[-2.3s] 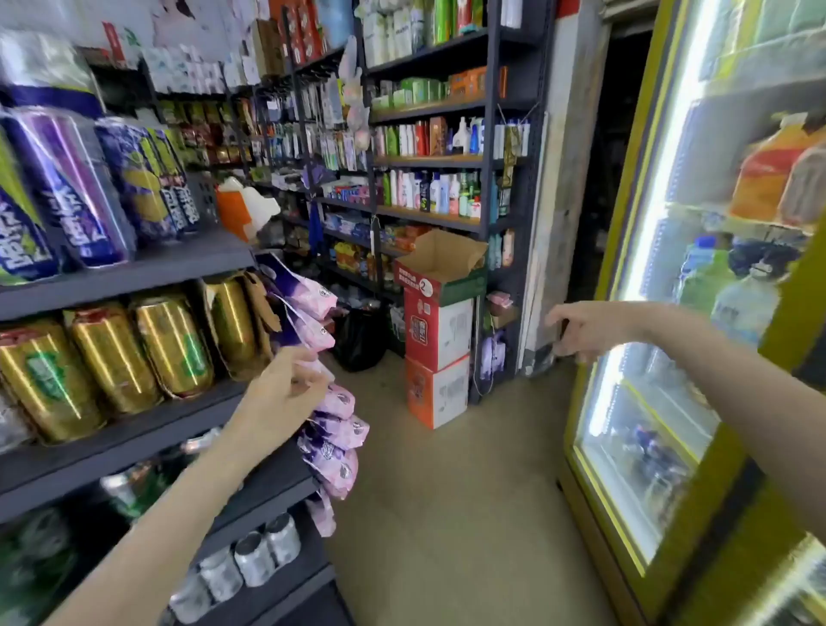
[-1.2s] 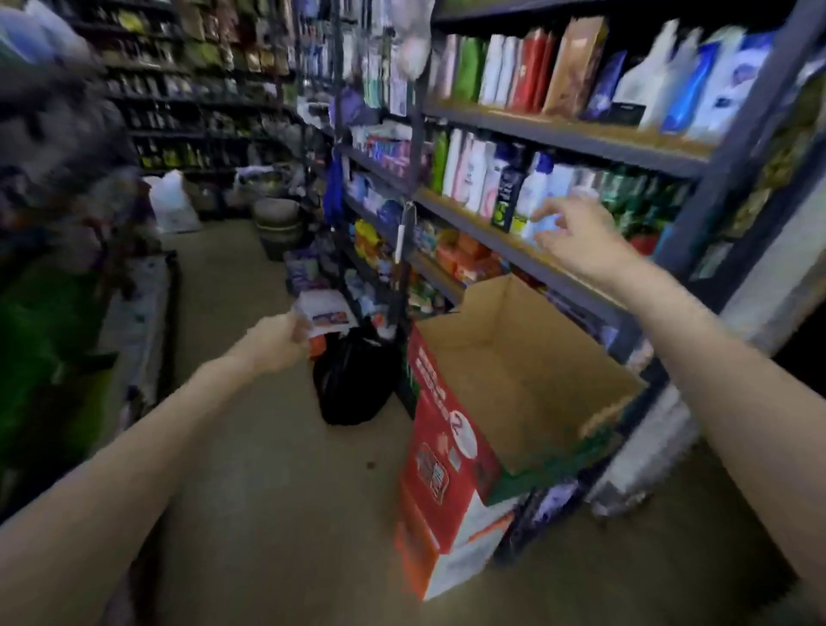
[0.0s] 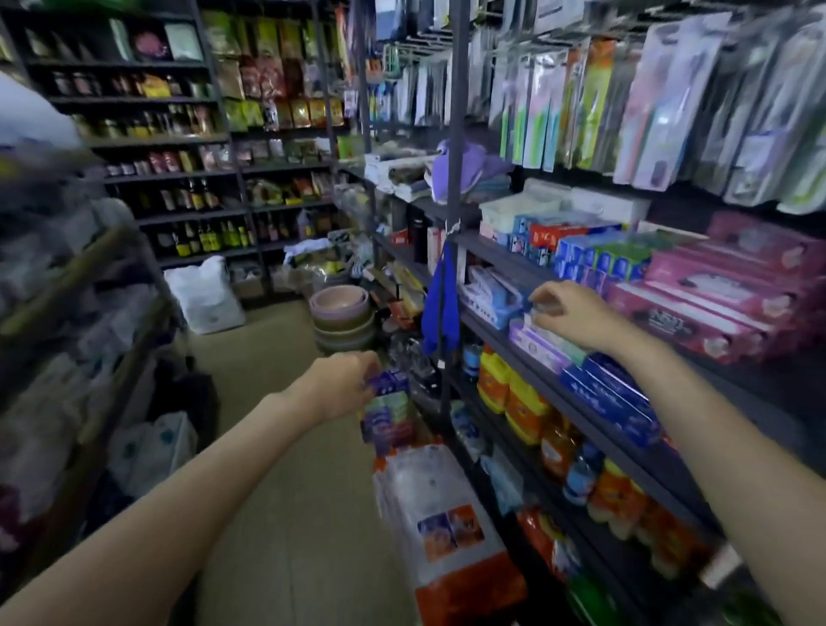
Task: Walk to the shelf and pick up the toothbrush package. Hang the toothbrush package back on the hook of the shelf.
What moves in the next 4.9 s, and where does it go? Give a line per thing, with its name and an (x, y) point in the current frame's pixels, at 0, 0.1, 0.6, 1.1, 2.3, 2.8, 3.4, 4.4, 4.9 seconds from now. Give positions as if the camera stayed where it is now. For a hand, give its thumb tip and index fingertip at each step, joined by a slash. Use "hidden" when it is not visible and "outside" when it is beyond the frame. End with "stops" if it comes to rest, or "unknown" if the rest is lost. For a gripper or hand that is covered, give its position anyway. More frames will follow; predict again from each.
pink pack with blue toothbrush: (555, 116) (555, 116) (555, 116) (555, 116) (529, 128) (471, 150) (469, 157) (499, 167) (588, 177)
pink pack with green toothbrush: (536, 114) (536, 114) (536, 114) (536, 114) (536, 114) (536, 114) (544, 118) (564, 148) (685, 175)
left hand: (370, 385)/(376, 368) (364, 333)/(370, 320) (384, 215)/(392, 203) (458, 181)/(465, 165) (493, 155)/(505, 153) (471, 155)/(476, 147) (466, 163)/(473, 147) (494, 170)/(504, 154) (583, 183)/(592, 159)
right hand: (532, 320)/(528, 307) (501, 281)/(501, 271) (467, 206)/(483, 191) (530, 148)/(565, 143) (520, 167)/(533, 143) (518, 136)/(549, 121) (527, 153)/(548, 136) (550, 182)/(566, 160) (679, 201)/(695, 182)

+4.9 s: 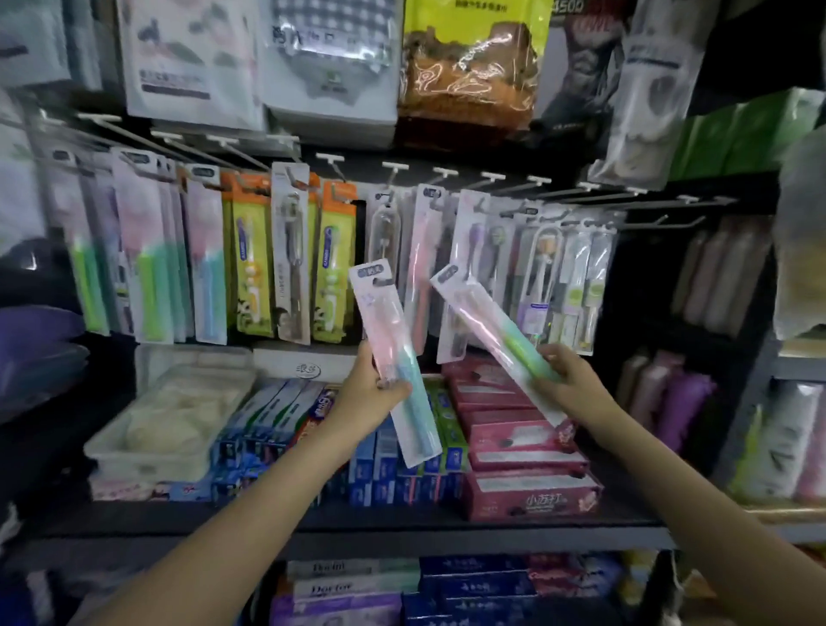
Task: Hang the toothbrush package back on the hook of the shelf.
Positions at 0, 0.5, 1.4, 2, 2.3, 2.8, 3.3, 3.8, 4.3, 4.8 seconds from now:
pink pack with blue toothbrush: (395, 363) (447, 341) (475, 337) (560, 307) (567, 295) (550, 285) stops
pink pack with green toothbrush: (501, 346) (550, 294) (561, 289) (529, 302) stops
left hand: (410, 379)/(395, 339) (463, 361)/(447, 317) (493, 354)/(477, 309) (520, 335)/(513, 305) (440, 325)/(441, 299) (365, 350)/(354, 323) (192, 361)/(181, 330) (155, 350)/(160, 307) (224, 328)/(237, 285) (290, 351)/(306, 301)
right hand: (530, 380)/(529, 357) (575, 336)/(579, 303) (573, 328)/(583, 296) (552, 270)/(555, 240) (569, 254)/(579, 225) (495, 286)/(497, 257) (258, 303)/(302, 281) (308, 309)/(328, 293) (369, 313)/(383, 299) (345, 316)/(371, 305)

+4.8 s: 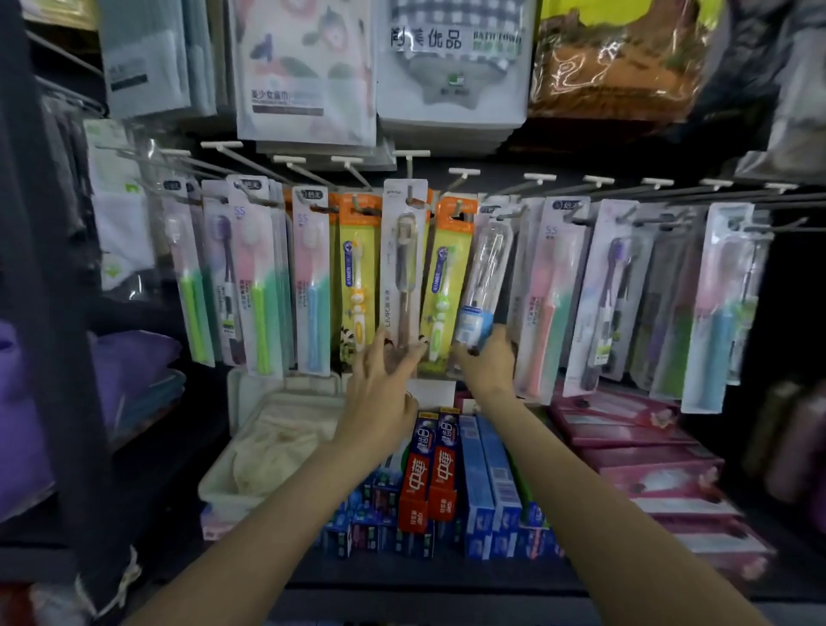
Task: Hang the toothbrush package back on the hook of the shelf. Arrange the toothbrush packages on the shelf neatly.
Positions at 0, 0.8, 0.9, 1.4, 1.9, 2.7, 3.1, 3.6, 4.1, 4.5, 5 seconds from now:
pink pack with blue toothbrush: (718, 307) (718, 307) (718, 307) (718, 307) (718, 307) (718, 307) (718, 307) (718, 307) (695, 287) (769, 307) (769, 307)
white pack with purple toothbrush: (603, 297) (603, 297) (603, 297) (623, 300) (736, 317) outside outside outside stops
pink pack with coral toothbrush: (551, 297) (551, 297) (551, 297) (551, 297) (551, 297) (551, 297) (551, 297) (551, 297) (551, 297) (551, 297) (569, 285)
left hand: (406, 388)/(422, 332) (432, 382)/(439, 337) (441, 385)/(450, 345) (504, 381)/(510, 332) (617, 278)/(618, 225) (656, 267)/(654, 237) (654, 272)/(652, 238) (648, 276)/(645, 242) (602, 313)/(615, 277) (547, 343)/(568, 298) (526, 362)/(545, 316)
right hand: (455, 345)/(480, 331) (551, 341)/(602, 316) (570, 338)/(626, 324) (611, 337)/(644, 300) (744, 307)/(698, 272) (815, 378)/outside outside (823, 345)/outside (690, 299)/(681, 289) (686, 322)/(692, 295) (607, 330)/(636, 306)

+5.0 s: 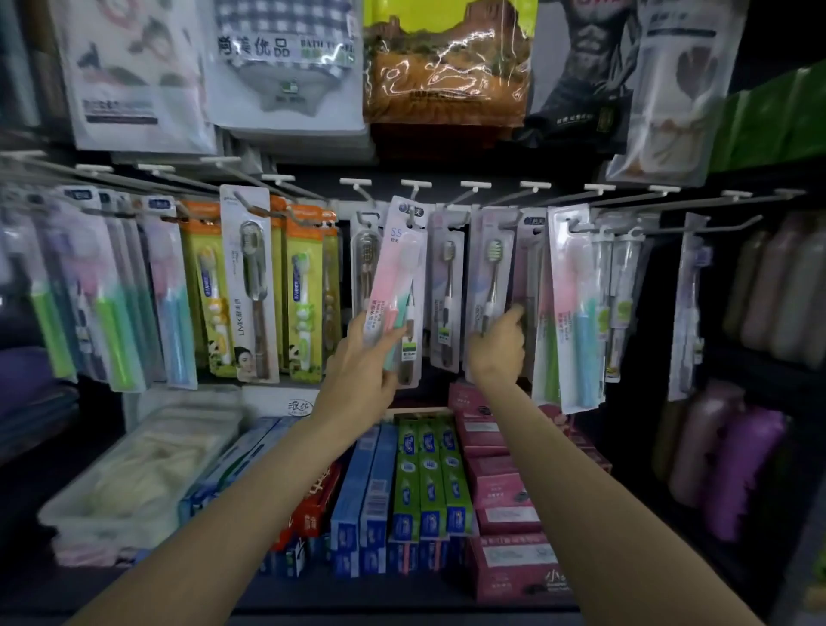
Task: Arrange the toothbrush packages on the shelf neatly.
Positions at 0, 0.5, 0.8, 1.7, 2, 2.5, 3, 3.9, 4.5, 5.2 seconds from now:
white pack with green-bristled toothbrush: (490, 287) (545, 301) (548, 296) (414, 383) (376, 380) (400, 363) (413, 364) (405, 373) (411, 357) (571, 352)
white pack with purple toothbrush: hidden hidden hidden (485, 288) (483, 286) (492, 294) (538, 289) (504, 302) (517, 344) (688, 327)
pink pack with coral toothbrush: (394, 290) (411, 299) stops
left hand: (384, 370)/(405, 322) (498, 341)/(465, 304) (486, 351)/(460, 336) (416, 375)/(412, 378) (374, 374)/(378, 370) (398, 357)/(401, 342) (411, 358)/(414, 347) (403, 366)/(408, 351) (410, 348)/(412, 333) (590, 345)/(593, 333)
right hand: (482, 335)/(513, 311) (559, 313)/(559, 261) (569, 313)/(563, 253) (475, 343)/(489, 315) (468, 327)/(507, 307) (495, 310)/(515, 268) (542, 292)/(533, 248) (511, 328)/(525, 275) (526, 352)/(526, 320) (715, 324)/(714, 329)

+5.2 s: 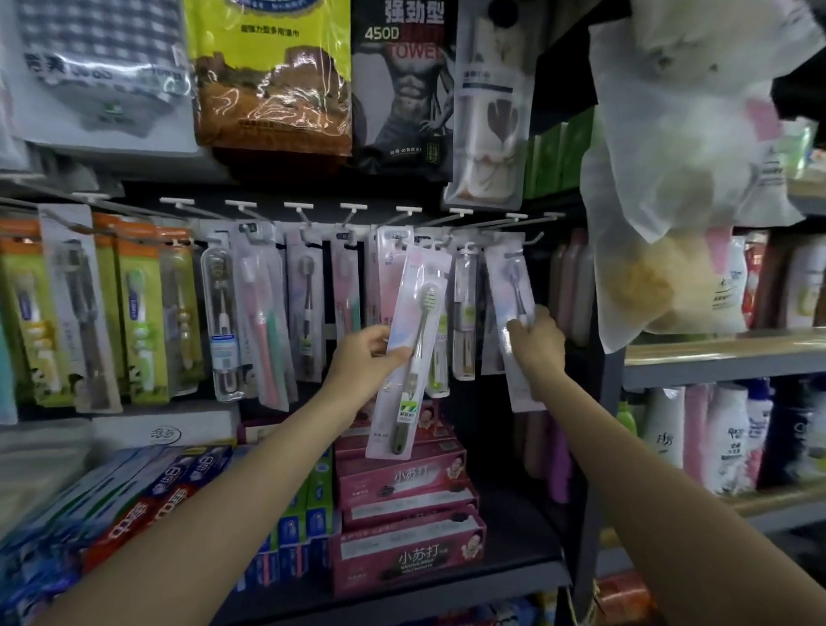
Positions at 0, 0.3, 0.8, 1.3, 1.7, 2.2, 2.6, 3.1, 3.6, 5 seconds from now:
white pack with green-bristled toothbrush: (410, 352) (405, 355) (448, 347) (513, 331) (520, 316) (510, 302) (517, 300) stops
white pack with purple toothbrush: (516, 325) (511, 312) (508, 296) (508, 296) (508, 296) (508, 296) (508, 296) (508, 296) (508, 296) hidden
white pack with gray toothbrush: (306, 303) (306, 303) (306, 303) (306, 303) (306, 303) (306, 303) (306, 303) (306, 303) (308, 309) (456, 341)
pink pack with coral toothbrush: (263, 320) (263, 320) (263, 320) (263, 320) (263, 320) (263, 320) (263, 320) (263, 320) (244, 303) (255, 312)
left hand: (409, 344)/(411, 333) (408, 344)/(404, 334) (448, 337)/(452, 331) (413, 253)/(399, 208) (419, 276)/(416, 234) (400, 279)/(411, 239) (381, 306)/(391, 259) (241, 383)/(268, 334) (231, 387)/(248, 340) (328, 353)/(342, 316)
right hand: (517, 321)/(520, 324) (515, 306)/(523, 303) (435, 329)/(449, 317) (519, 312)/(525, 269) (526, 300)/(534, 265) (504, 334)/(529, 304) (461, 338)/(476, 298) (307, 336)/(333, 316) (308, 331)/(328, 310) (467, 353)/(485, 337)

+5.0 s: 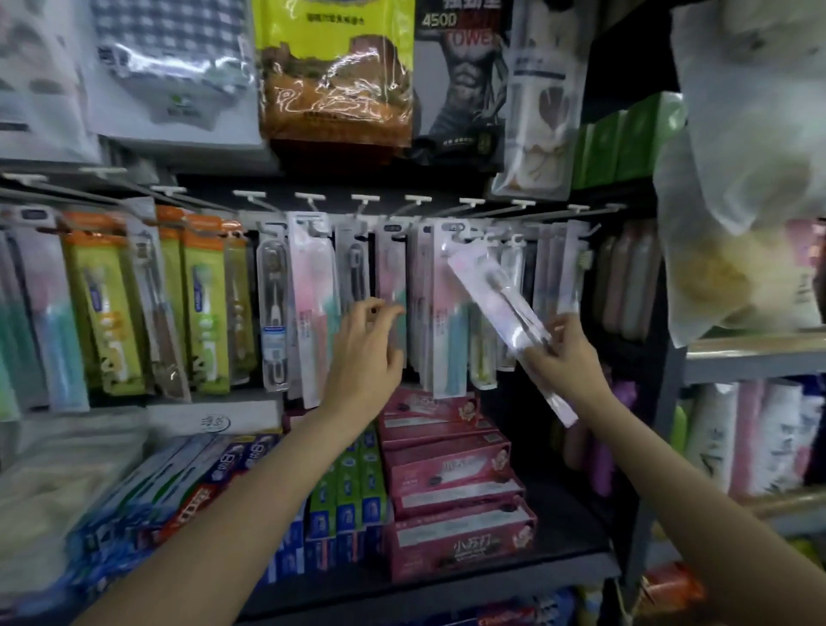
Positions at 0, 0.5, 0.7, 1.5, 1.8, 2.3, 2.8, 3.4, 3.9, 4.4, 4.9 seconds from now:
white pack with gray toothbrush: (512, 333) (576, 315) (584, 304) (567, 296) stops
pink pack with coral toothbrush: (314, 307) (314, 307) (314, 307) (314, 307) (314, 307) (302, 303) (272, 296) (248, 295) (254, 302) (317, 307) (317, 307)
white pack with gray toothbrush: hidden hidden hidden hidden hidden (330, 336) (306, 328) (334, 308) (364, 329) (470, 330) (581, 364)
left hand: (389, 344)/(401, 308) (452, 347)/(462, 301) (453, 344)/(458, 300) (409, 357)/(416, 320) (317, 346)/(311, 310) (305, 353)/(299, 357) (239, 345)/(240, 332) (216, 340)/(216, 320) (234, 351)/(233, 332) (284, 336)/(272, 304) (441, 361)/(453, 323)
right hand: (525, 345)/(542, 329) (594, 321)/(597, 312) (603, 312)/(611, 299) (483, 313)/(495, 303) (393, 321)/(400, 299) (341, 334)/(355, 324) (322, 323)/(327, 320) (325, 335)/(339, 327) (381, 329)/(372, 309) (485, 349)/(484, 320) (590, 376)/(600, 348)

